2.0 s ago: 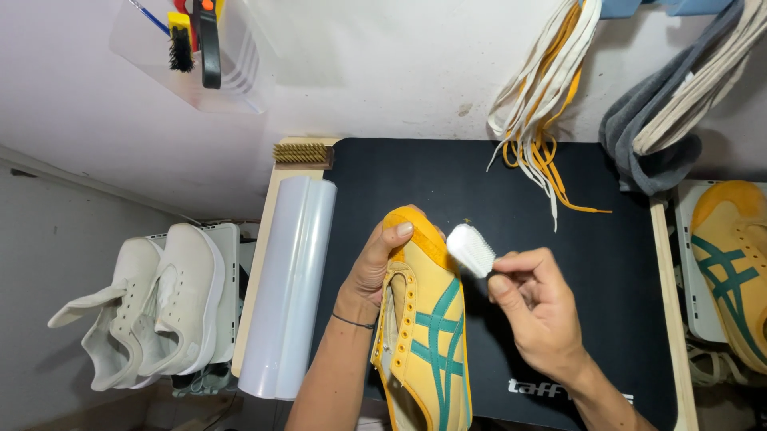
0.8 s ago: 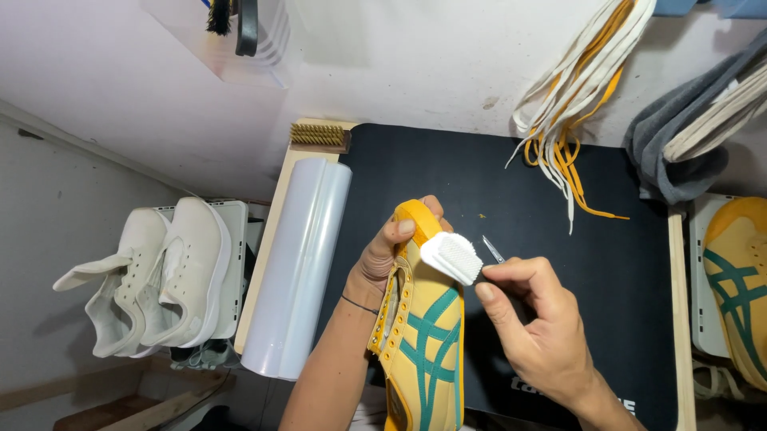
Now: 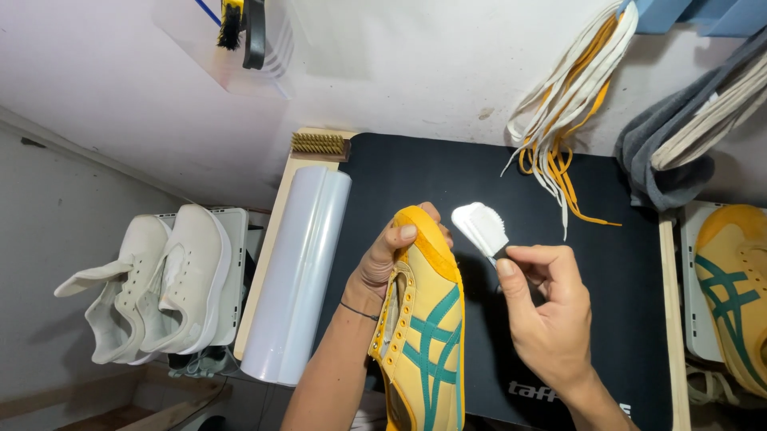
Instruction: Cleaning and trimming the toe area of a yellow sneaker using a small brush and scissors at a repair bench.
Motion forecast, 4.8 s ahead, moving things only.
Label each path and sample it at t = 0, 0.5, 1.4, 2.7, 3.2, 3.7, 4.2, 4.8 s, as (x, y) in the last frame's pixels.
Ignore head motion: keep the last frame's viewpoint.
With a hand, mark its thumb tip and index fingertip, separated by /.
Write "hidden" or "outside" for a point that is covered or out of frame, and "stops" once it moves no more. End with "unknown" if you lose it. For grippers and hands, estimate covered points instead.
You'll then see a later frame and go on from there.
small white brush with black handle: (497, 250) (491, 249) (509, 263) (551, 265) stops
black-handled scissors: (504, 279) (504, 279) (504, 279) (504, 279) (527, 313) (519, 323) (511, 319) (508, 318)
left hand: (415, 225)/(432, 233) (417, 223)/(431, 230) (406, 222)/(424, 231) (428, 194)/(450, 222) (455, 189)/(469, 226) stops
right hand: (504, 268)/(512, 254) (498, 266)/(504, 254) (512, 277)/(518, 265) (511, 309)/(531, 296) (518, 337)/(513, 334) (534, 349)/(521, 350) (525, 340)/(513, 346) (500, 343)/(523, 342)

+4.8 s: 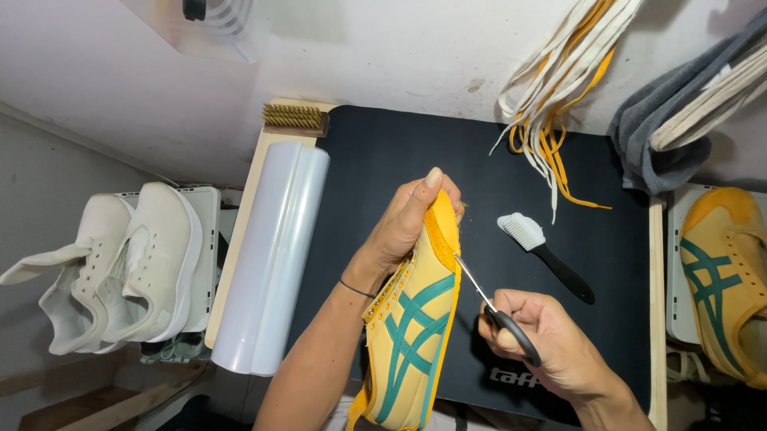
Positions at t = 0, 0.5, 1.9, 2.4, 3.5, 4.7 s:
black-handled scissors: (495, 311) (496, 311) (502, 309) (498, 309) (496, 304) (532, 309)
left hand: (441, 174)/(458, 211) (441, 175)/(458, 211) (442, 177)/(458, 216) (440, 177)/(457, 215) (442, 178)/(456, 216) (431, 170)/(438, 215)
right hand: (486, 336)/(510, 334) (490, 334)/(511, 335) (504, 331)/(517, 340) (507, 337)/(518, 334) (500, 329)/(515, 331) (498, 331)/(478, 290)

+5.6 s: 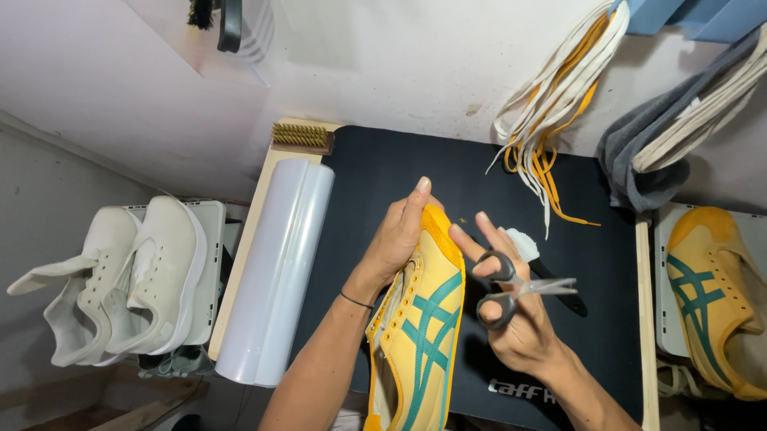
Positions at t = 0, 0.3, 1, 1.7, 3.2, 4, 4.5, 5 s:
yellow sneaker with green stripes: (418, 326) (416, 320) (423, 316) (423, 316) (433, 323) (434, 322) (442, 321) (443, 322)
black-handled scissors: (515, 291) (508, 274) (532, 280) (523, 312) (509, 256) (501, 274) stops
left hand: (427, 179)/(443, 228) (420, 177)/(442, 222) (420, 179)/(444, 222) (417, 181)/(437, 221) (457, 233)/(448, 224) (449, 206)/(441, 228) (454, 241)/(454, 230) (455, 246)/(455, 230)
right hand: (488, 314)/(464, 278) (487, 297)/(460, 255) (503, 299)/(478, 265) (493, 321)/(489, 291) (493, 272)/(506, 273) (494, 303)/(522, 290) (509, 308)/(534, 300) (506, 301)/(536, 298)

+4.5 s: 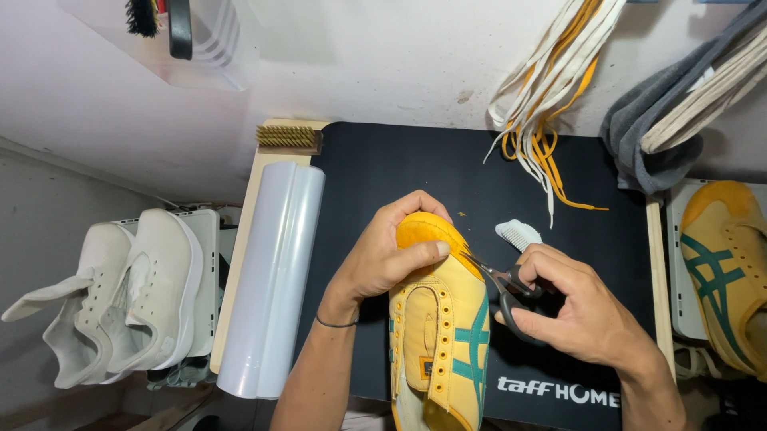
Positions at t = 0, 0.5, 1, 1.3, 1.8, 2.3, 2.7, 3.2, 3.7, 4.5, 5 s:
black-handled scissors: (502, 284) (499, 280) (503, 281) (501, 280) (497, 277) (502, 280) (499, 275) (503, 269) (503, 263) stops
left hand: (446, 247)/(447, 233) (448, 252)/(448, 234) (450, 251)/(448, 235) (451, 252)/(448, 236) (451, 252)/(448, 236) (458, 253)/(451, 237) (457, 251)/(451, 237) (463, 254)/(455, 236) (463, 255)/(456, 238) stops
right hand: (511, 309)/(537, 300) (508, 303)/(540, 299) (516, 302)/(543, 297) (516, 304)/(544, 295) (508, 299)/(546, 292) (514, 303)/(546, 294) (513, 298)/(545, 289) (520, 292)/(547, 284) (519, 287)/(550, 277) (520, 288)/(555, 276) (515, 287)/(558, 270)

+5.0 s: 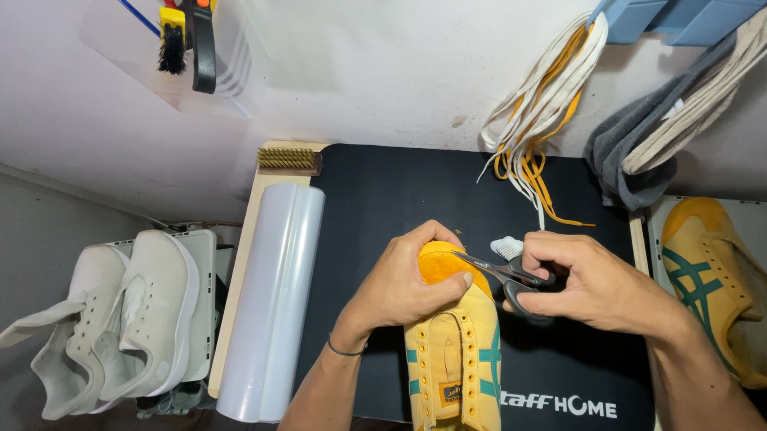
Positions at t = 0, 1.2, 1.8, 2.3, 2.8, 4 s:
yellow sneaker with green stripes: (453, 353) (454, 339) (455, 329) (447, 331) (450, 334) (466, 339)
black-handled scissors: (505, 275) (512, 250) (488, 223) (498, 224) (505, 224) (515, 248)
left hand: (469, 275)/(458, 258) (468, 251)/(460, 240) (430, 210)/(441, 219) (453, 234)/(437, 219) (436, 215)/(438, 222) (470, 278)/(456, 204)
right hand: (515, 300)/(554, 283) (510, 272)/(541, 267) (475, 235)/(475, 224) (483, 232)/(475, 231) (488, 231)/(482, 234) (503, 273)/(491, 251)

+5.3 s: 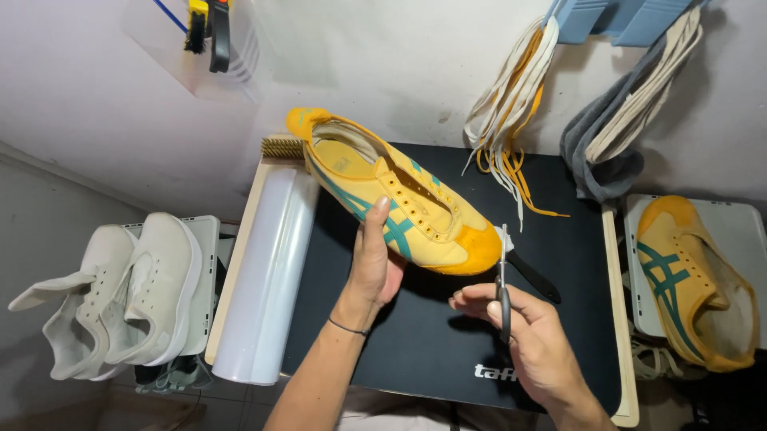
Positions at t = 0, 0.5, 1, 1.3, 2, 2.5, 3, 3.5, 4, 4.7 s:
black-handled scissors: (503, 287) (516, 269) (483, 278) (482, 277) (475, 286) (466, 283) stops
left hand: (385, 198)/(398, 169) (392, 193)/(391, 170) (391, 216)/(392, 183) (392, 220)/(388, 187) (401, 211)/(366, 176) (402, 211)/(369, 179) (400, 210)/(369, 180) (391, 214)/(375, 185) stops
right hand: (487, 302)/(461, 293) (501, 297)/(515, 297) (476, 306)/(503, 287) (476, 302)/(498, 283) (471, 305)/(492, 282) (469, 301)/(487, 279) (469, 292)/(484, 273) (473, 294)/(487, 275) (469, 299)/(486, 275) (472, 292)/(487, 275)

